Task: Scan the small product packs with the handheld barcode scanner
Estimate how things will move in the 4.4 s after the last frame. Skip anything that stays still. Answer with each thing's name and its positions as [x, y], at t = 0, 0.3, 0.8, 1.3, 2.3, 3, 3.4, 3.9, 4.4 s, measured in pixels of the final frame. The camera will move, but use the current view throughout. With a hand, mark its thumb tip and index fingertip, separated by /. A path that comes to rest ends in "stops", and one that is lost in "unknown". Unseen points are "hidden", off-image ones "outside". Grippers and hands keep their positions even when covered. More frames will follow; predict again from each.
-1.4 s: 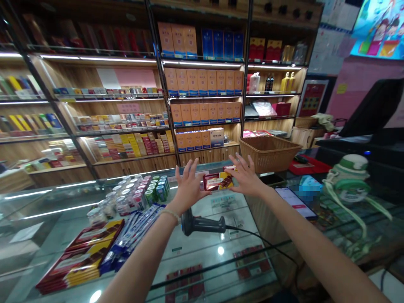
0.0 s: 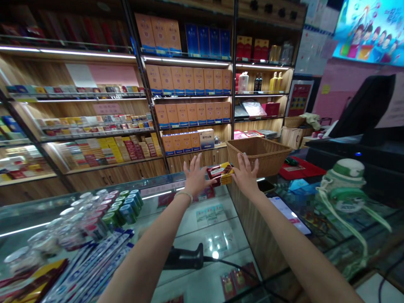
red and yellow chocolate bar: [220, 171] [221, 169] [219, 169] [219, 171] [219, 173] [221, 181] stops
left hand: [215, 180]/[209, 171] [215, 177]/[210, 168] [214, 178]/[209, 170] [216, 179]/[210, 172] [216, 180]/[212, 170] [212, 180]/[208, 165] [197, 181]/[193, 164] [165, 192]/[161, 174] [131, 222]/[128, 201]
right hand: [233, 173]/[233, 170] [233, 171]/[233, 170] [232, 172]/[230, 169] [230, 175]/[228, 172] [230, 178]/[228, 172] [226, 181]/[224, 168] [211, 178]/[210, 164] [187, 188]/[188, 172] [154, 214]/[158, 194]

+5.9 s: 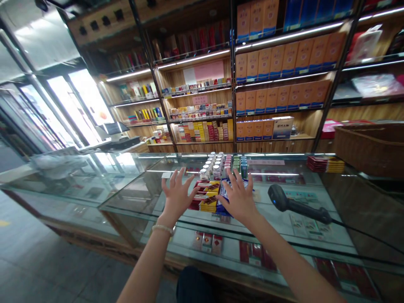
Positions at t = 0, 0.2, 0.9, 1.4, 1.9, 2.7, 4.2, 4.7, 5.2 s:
red and yellow chocolate bar: [203, 198] [203, 198] [202, 201] [201, 203] [202, 196] [246, 165] [273, 150] [272, 151] [277, 152]
left hand: [197, 186]/[194, 176] [195, 190]/[191, 180] [198, 204]/[193, 196] [196, 207]/[190, 199] [197, 200]/[190, 191] [241, 172]/[228, 159] [268, 157]/[253, 147] [268, 158]/[253, 148] [270, 160]/[255, 146]
right hand: [218, 192]/[222, 182] [212, 196]/[218, 185] [207, 205]/[216, 194] [208, 206]/[215, 195] [211, 200]/[216, 190] [257, 174]/[262, 159] [288, 156]/[291, 145] [284, 157]/[284, 156] [289, 154]/[287, 160]

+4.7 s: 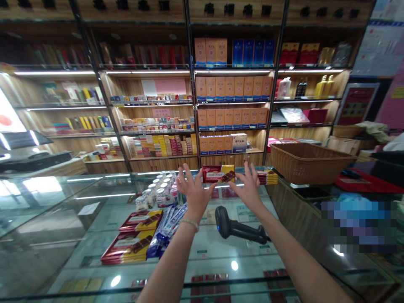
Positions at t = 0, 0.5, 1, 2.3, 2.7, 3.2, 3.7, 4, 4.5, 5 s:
red and yellow chocolate bar: [218, 174] [222, 176] [222, 179] [221, 193] [225, 195] [223, 185] [223, 187] [222, 186] stops
left hand: [215, 182]/[201, 171] [217, 184]/[203, 169] [223, 189]/[214, 173] [222, 195]/[221, 178] [226, 199]/[225, 182] [223, 196]/[206, 170] [220, 198]/[216, 175] [219, 198]/[215, 178] [221, 196]/[213, 180] [216, 197]/[211, 180]
right hand: [230, 180]/[232, 178] [233, 177]/[234, 182] [231, 180]/[233, 185] [232, 192]/[230, 173] [232, 195]/[228, 179] [235, 192]/[236, 178] [236, 191]/[234, 179] [235, 193]/[233, 178] [233, 195]/[231, 175] [232, 240]/[232, 206]

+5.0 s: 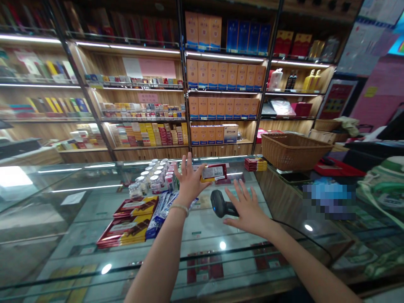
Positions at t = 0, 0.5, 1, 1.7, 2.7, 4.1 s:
black handheld barcode scanner: [226, 207] [227, 207] [232, 193] [233, 196] [226, 201] [232, 208]
right hand: [225, 219]/[225, 190] [226, 215]/[227, 203] [233, 201]/[232, 191] [235, 206]/[235, 196] [228, 209]/[228, 200] [220, 179]/[219, 159]

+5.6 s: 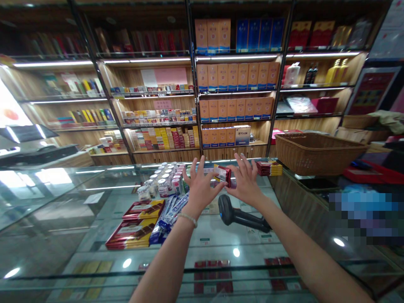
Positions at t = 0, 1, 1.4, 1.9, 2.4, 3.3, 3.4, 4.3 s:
red and yellow chocolate bar: [220, 175] [219, 178] [225, 176] [224, 175] [224, 175] [224, 172] [225, 169] [265, 167]
left hand: [224, 182]/[218, 176] [218, 178]/[219, 181] [214, 175]/[215, 178] [213, 177]/[207, 161] [213, 185]/[210, 164] [213, 182]/[209, 173] [213, 180]/[209, 171] [246, 178]/[246, 162]
right hand: [226, 184]/[228, 169] [223, 186]/[223, 169] [233, 183]/[236, 166] [234, 181]/[236, 167] [234, 182]/[236, 168] [235, 179]/[236, 164] [236, 177]/[237, 162] [271, 177]/[269, 161]

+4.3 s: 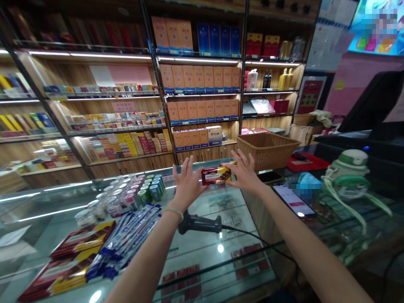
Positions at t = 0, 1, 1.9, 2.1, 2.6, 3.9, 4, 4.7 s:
red and yellow chocolate bar: [216, 175] [234, 178] [237, 183] [238, 183] [235, 180] stops
left hand: [204, 186]/[203, 170] [231, 188]/[224, 177] [233, 191]/[226, 178] [231, 191]/[229, 182] [234, 191]/[230, 184] [230, 191]/[224, 172] unknown
right hand: [227, 182]/[224, 166] [245, 184]/[241, 173] [245, 189]/[241, 177] [246, 189]/[243, 181] [242, 186]/[243, 181] [238, 180]/[237, 167] [235, 181]/[233, 166] [216, 177]/[214, 161]

